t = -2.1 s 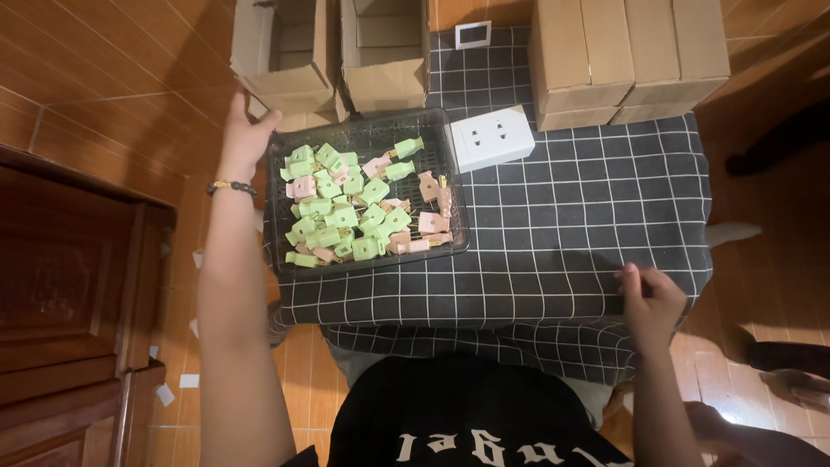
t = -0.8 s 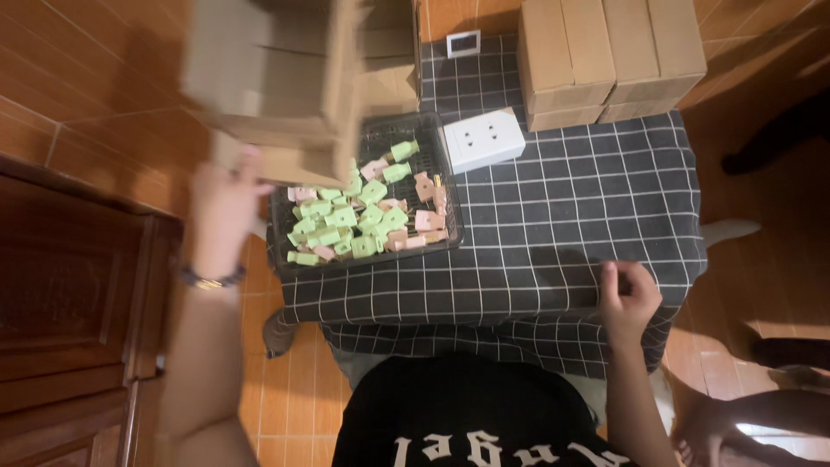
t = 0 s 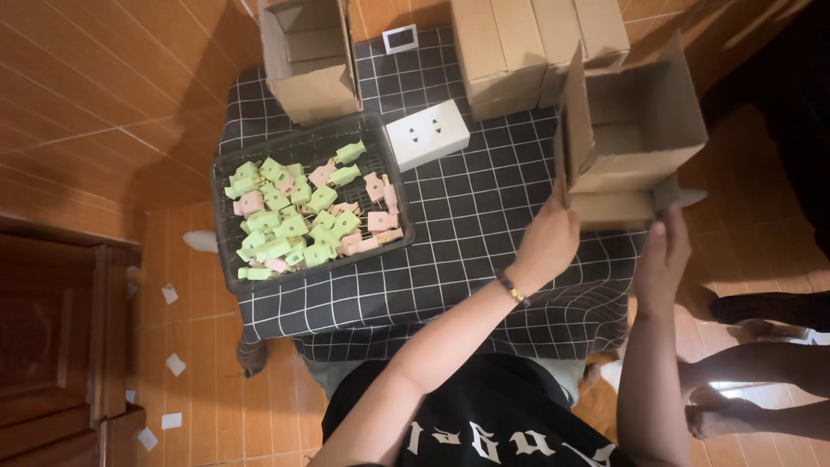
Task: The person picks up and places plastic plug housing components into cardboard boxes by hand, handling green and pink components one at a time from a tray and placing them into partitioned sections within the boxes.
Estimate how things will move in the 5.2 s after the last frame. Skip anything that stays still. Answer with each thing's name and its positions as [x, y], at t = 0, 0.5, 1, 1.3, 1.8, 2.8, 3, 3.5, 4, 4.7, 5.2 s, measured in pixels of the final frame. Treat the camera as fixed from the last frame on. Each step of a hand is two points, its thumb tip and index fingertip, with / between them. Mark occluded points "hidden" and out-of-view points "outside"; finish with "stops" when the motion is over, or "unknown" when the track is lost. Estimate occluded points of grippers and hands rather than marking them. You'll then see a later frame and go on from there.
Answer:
open cardboard box: [632, 117] [634, 110] [701, 148] [561, 247] [492, 245] [483, 220] [482, 215] [479, 206] [473, 203] [474, 203] [481, 213]
cardboard box with inward-folded flaps: [620, 204] [601, 194] [579, 165] [627, 152] stops
open cardboard box with raised flaps: [311, 54] [311, 54] [311, 54] [311, 54] [311, 54] [311, 54] [311, 54] [294, 40] [249, 44] [241, 38] [241, 38]
black plastic tray of plugs: [311, 202] [311, 202] [311, 202] [311, 202] [311, 202] [311, 202] [311, 202] [311, 202] [311, 202] [318, 193] [304, 151]
left hand: [575, 208]/[562, 171] [594, 211]/[558, 169] [596, 211]/[560, 174] [477, 270]/[474, 234] [335, 284]/[314, 242] [372, 137]/[315, 93] [369, 101]/[280, 55] [328, 92]/[232, 23] [211, 106]/[179, 6] [336, 255]/[352, 230] [314, 205]/[335, 191]
right hand: [657, 224]/[675, 200] [620, 161]/[651, 147] [772, 264]/[778, 243] [609, 341]/[602, 337] [502, 303]/[508, 312] [503, 297]/[509, 276] [502, 296]/[509, 274] [500, 290]/[506, 269] [502, 284]/[509, 263] [471, 275]/[520, 233] [510, 277]/[544, 225]

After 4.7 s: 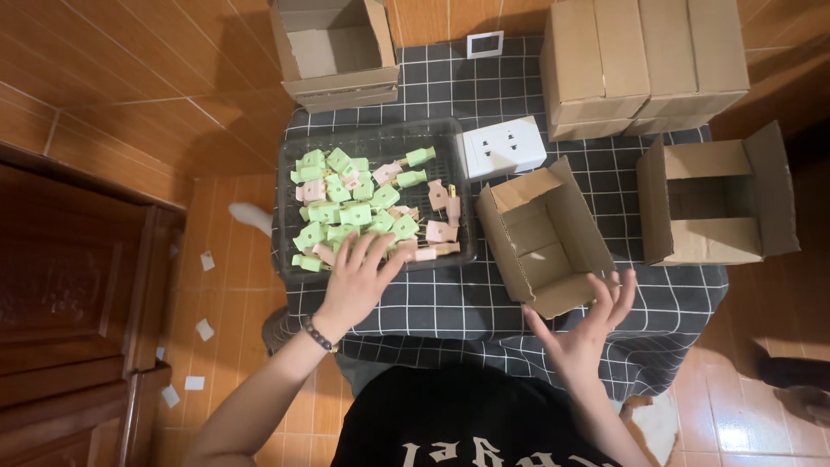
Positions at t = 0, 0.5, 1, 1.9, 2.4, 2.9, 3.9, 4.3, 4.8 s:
open cardboard box: [545, 240] [550, 251] [542, 288] [551, 242] [533, 233] [541, 238] [543, 251] stops
black plastic tray of plugs: [375, 198] [370, 156] stops
green plastic plug: hidden hidden hidden hidden hidden hidden [377, 190] [527, 319] [594, 223]
left hand: [385, 264]/[407, 243] [372, 212]/[396, 202] [483, 281]/[477, 229] [562, 173]/[574, 156] [496, 286]/[512, 220] [492, 239]/[499, 191] [386, 208]/[377, 176] [519, 342]/[534, 299] [569, 244]/[584, 204]
right hand: [525, 310]/[586, 277] [566, 318]/[615, 273] [564, 352]/[596, 299] [545, 318]/[551, 307] [556, 313]/[581, 235] [555, 319]/[582, 249] [598, 348]/[611, 325] [536, 344]/[561, 303] [604, 246]/[622, 201]

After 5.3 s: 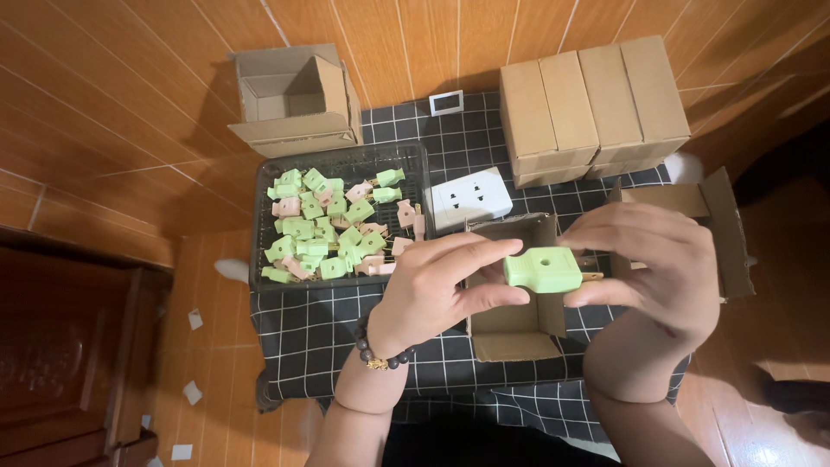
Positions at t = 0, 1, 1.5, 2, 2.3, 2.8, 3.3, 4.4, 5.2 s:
green plastic plug: [545, 270] [507, 250] [489, 215] [489, 235] [509, 229] [523, 223] [494, 219] [493, 230] [480, 235]
left hand: [520, 302]/[517, 244] [486, 264]/[482, 223] [471, 243]/[462, 196] [475, 230]/[476, 195] [478, 240]/[487, 208] [500, 234]/[497, 198] [474, 213]/[470, 188] [476, 244]/[464, 199] [493, 252]/[484, 215]
right hand: [564, 306]/[563, 242] [522, 279]/[530, 237] [506, 245]/[514, 190] [492, 264]/[511, 215] [513, 259]/[531, 214] [507, 260]/[542, 214] [513, 245]/[530, 203] [506, 254]/[513, 211] [473, 253]/[475, 204]

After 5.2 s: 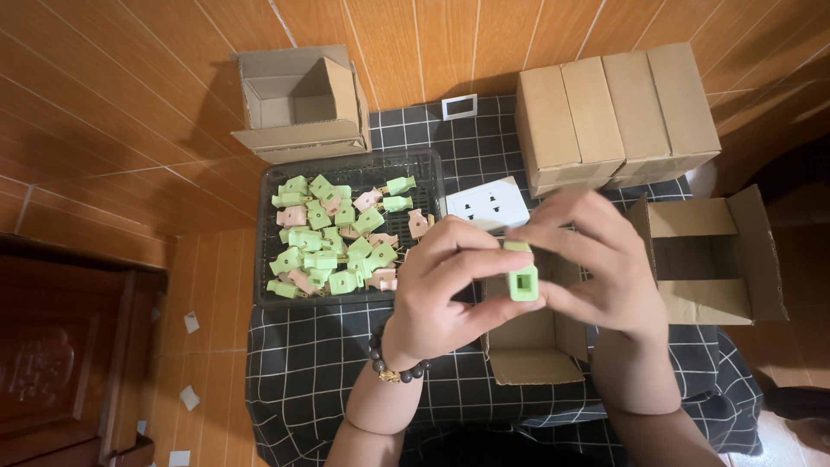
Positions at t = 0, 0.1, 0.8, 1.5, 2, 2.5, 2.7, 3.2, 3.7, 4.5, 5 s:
green plastic plug: [521, 275] [513, 276] [540, 284] [531, 268] [550, 266] [534, 272] [540, 267] [537, 262] [529, 263] [523, 271] [415, 215]
left hand: [540, 298]/[533, 259] [535, 309]/[521, 254] [533, 314]/[527, 253] [517, 259]/[519, 223] [523, 300]/[519, 246] [525, 257]/[528, 233] [521, 260]/[526, 229] [517, 292]/[509, 243] [522, 286]/[520, 243] [530, 301]/[520, 241] [415, 228]/[394, 206]
right hand: [510, 291]/[511, 237] [513, 310]/[512, 256] [586, 266]/[526, 296] [538, 295]/[556, 262] [562, 295]/[574, 237] [525, 304]/[541, 276] [535, 298]/[558, 257] [537, 291]/[566, 235] [532, 281]/[557, 235] [524, 289]/[520, 240] [543, 246]/[542, 209]

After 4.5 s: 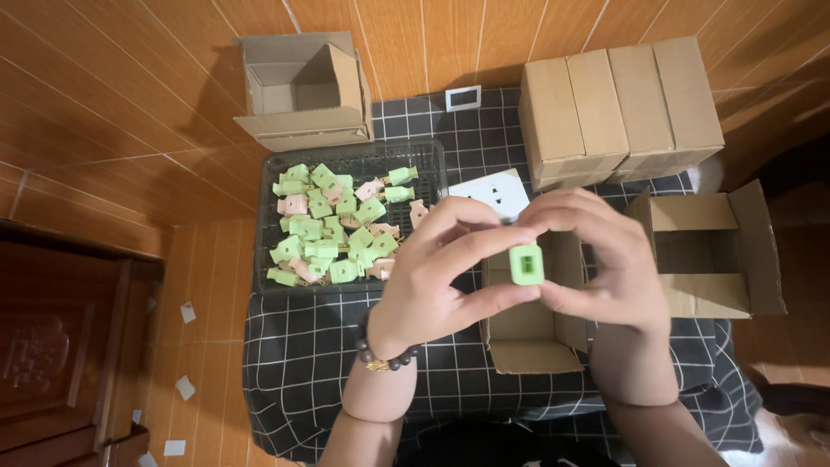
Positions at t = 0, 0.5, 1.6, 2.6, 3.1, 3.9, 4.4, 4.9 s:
green plastic plug: [525, 262] [417, 205] hidden [490, 181] hidden hidden [505, 186] [533, 264]
left hand: [532, 292]/[524, 232] [417, 219]/[396, 196] [475, 195]/[464, 183] [505, 172]/[498, 180] [505, 161]/[506, 168] [497, 187]/[497, 165] [526, 179]/[512, 189] [539, 284]/[523, 265]
right hand: [526, 281]/[522, 232] [544, 240]/[543, 202] [588, 202]/[526, 189] [575, 202]/[521, 194] [573, 200]/[521, 192] [566, 200]/[514, 199] [577, 206]/[521, 200] [555, 238]/[526, 198]

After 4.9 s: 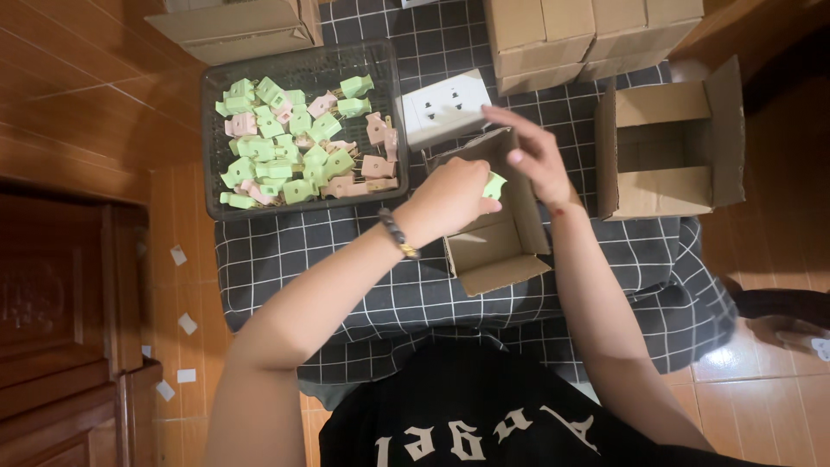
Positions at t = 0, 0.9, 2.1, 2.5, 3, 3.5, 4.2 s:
open cardboard box: [490, 221] [489, 210] [476, 219] [467, 240] stops
green plastic plug: [324, 127] [324, 127] [334, 129] [333, 131] [393, 127] [481, 197] [475, 163]
left hand: [498, 206]/[483, 187] [481, 184]/[479, 184] [341, 147]/[329, 139] [335, 149]/[315, 136] [388, 150]/[381, 117] [464, 232]/[451, 173] [456, 192]/[444, 144]
right hand: [510, 153]/[484, 113] [524, 160]/[509, 139] [543, 147]/[508, 136] [562, 132]/[531, 100] [561, 154]/[583, 72] [505, 233]/[513, 163] [508, 196]/[517, 138]

